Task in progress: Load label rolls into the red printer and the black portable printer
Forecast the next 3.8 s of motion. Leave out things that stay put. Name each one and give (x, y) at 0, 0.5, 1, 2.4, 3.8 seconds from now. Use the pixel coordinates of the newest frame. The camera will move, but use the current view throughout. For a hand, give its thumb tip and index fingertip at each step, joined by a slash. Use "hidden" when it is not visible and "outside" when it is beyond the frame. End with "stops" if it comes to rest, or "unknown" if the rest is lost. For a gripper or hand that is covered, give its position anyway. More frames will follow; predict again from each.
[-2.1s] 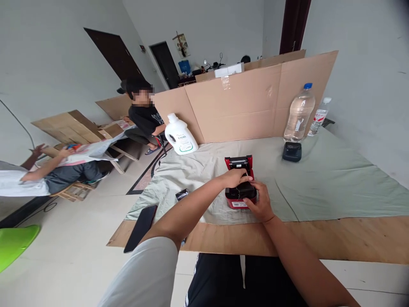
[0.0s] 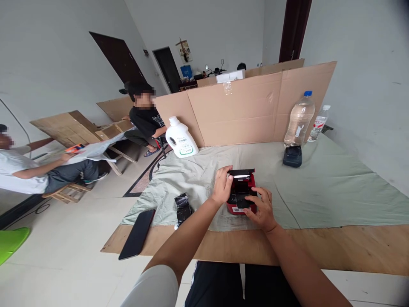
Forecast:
red label printer: (241, 193) (241, 190) (241, 190) (189, 159) (190, 162)
black portable printer: (293, 156) (293, 156) (293, 156) (293, 156) (246, 201)
left hand: (231, 176)/(234, 167) (231, 198)/(234, 189) (231, 198)/(230, 189) (187, 164)/(183, 161) (236, 195)/(236, 183)
right hand: (245, 207)/(246, 199) (241, 204)/(251, 187) (242, 204)/(252, 189) (251, 155)/(258, 147) (241, 214)/(245, 199)

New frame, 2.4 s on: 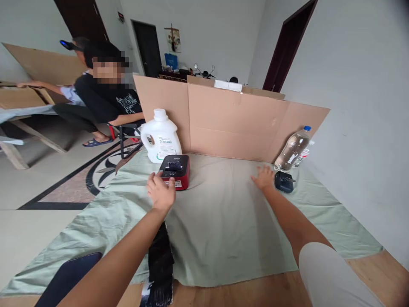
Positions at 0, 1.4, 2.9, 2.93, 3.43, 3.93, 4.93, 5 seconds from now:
black portable printer: (284, 182) (251, 236) (251, 234) (251, 234) (251, 233) stops
left hand: (172, 178)/(165, 173) (237, 226)/(235, 208) (239, 235)/(242, 210) (238, 236)/(242, 210) (240, 233)/(239, 212) (240, 224)/(244, 209) (261, 226)/(262, 220) (259, 228)/(260, 221)
right hand: (249, 176)/(255, 167) (247, 256)/(251, 235) (252, 246)/(256, 234) (252, 246)/(256, 234) (248, 250)/(256, 228) (270, 240)/(263, 223) (271, 232)/(262, 222) (271, 232)/(262, 222)

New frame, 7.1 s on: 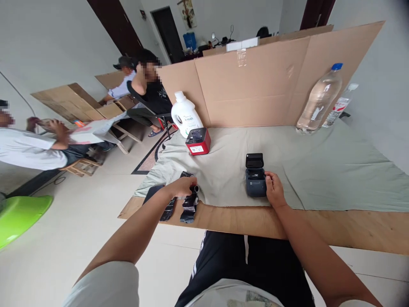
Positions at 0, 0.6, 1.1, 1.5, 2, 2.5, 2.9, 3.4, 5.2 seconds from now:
red label printer: (198, 142) (198, 142) (198, 142) (198, 142) (198, 142) (198, 142) (198, 142) (198, 142) (247, 156)
black portable printer: (256, 178) (256, 179) (257, 179) (255, 177) (256, 181) (255, 180) (259, 175) (306, 135) (307, 140)
right hand: (268, 177)/(265, 173) (260, 182)/(266, 172) (266, 182)/(260, 179) (267, 181)/(262, 179) (267, 179)/(261, 174) (250, 185)/(257, 175) (258, 183)/(263, 166) (297, 140)/(311, 132) (250, 169)/(255, 155)

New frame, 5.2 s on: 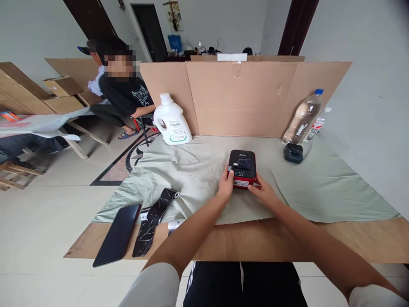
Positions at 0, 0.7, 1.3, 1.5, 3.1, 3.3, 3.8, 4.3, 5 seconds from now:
red label printer: (242, 169) (248, 187) stops
black label roll with white core: (165, 200) (165, 200) (165, 200) (165, 200) (165, 200) (165, 200) (165, 200) (179, 198) (208, 196)
black label roll: hidden hidden hidden hidden (256, 182) (228, 189) (173, 185) (180, 182) (180, 182)
left hand: (231, 168)/(231, 163) (237, 194)/(233, 184) (234, 191)/(239, 175) (235, 189)/(230, 168) (247, 185)/(251, 177) (222, 179)/(223, 170) (171, 183)/(175, 174) unknown
right hand: (247, 184)/(250, 169) (256, 206)/(263, 187) (259, 199)/(253, 194) (257, 199)/(253, 194) (269, 191)/(263, 186) stops

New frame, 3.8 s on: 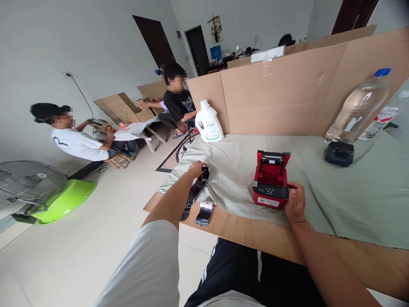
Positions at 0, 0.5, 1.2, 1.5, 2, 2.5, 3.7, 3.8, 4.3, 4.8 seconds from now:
red label printer: (270, 182) (270, 182) (270, 181) (271, 179) (271, 180) (271, 181) (271, 182) (270, 183) (268, 172) (218, 143)
black label roll with white core: (199, 185) (208, 184) (230, 182) (278, 183) (271, 186) (272, 187) hidden hidden hidden hidden
right hand: (293, 190)/(287, 183) (293, 189)/(287, 183) (292, 189)/(288, 183) (280, 194)/(290, 181) (281, 197)/(276, 190) (288, 205)/(284, 187) (275, 195)/(287, 180) (275, 195)/(288, 178) (276, 201)/(291, 176) (268, 195)/(276, 177)

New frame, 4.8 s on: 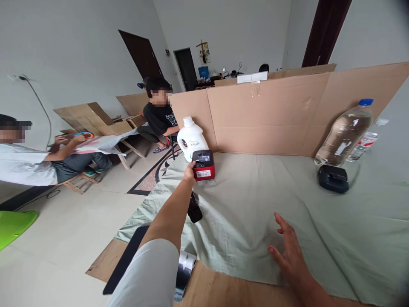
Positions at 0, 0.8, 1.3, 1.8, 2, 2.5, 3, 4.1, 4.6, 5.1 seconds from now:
black portable printer: (333, 179) (334, 175) (329, 176) (267, 217) (268, 222) (267, 223) (266, 223) (267, 220) (266, 215) (266, 215)
dark purple patterned label roll: hidden hidden hidden hidden hidden hidden hidden (268, 221) (269, 215) (269, 212)
left hand: (197, 162)/(198, 161) (257, 197)/(257, 188) (287, 247)/(287, 228) (253, 215)/(256, 209) (252, 214)/(255, 210) (256, 215)/(255, 203) (256, 219)/(258, 201) (258, 216)/(263, 204) (270, 219)/(268, 219) (271, 216)/(269, 208)
right hand: (270, 244)/(277, 217) (307, 182)/(322, 175) (320, 182)/(332, 173) (262, 231)/(272, 214) (259, 240)/(268, 220) (265, 239)/(270, 225) (265, 237)/(268, 225) (263, 236)/(277, 211) (258, 239)/(278, 211) (259, 240)/(278, 211)

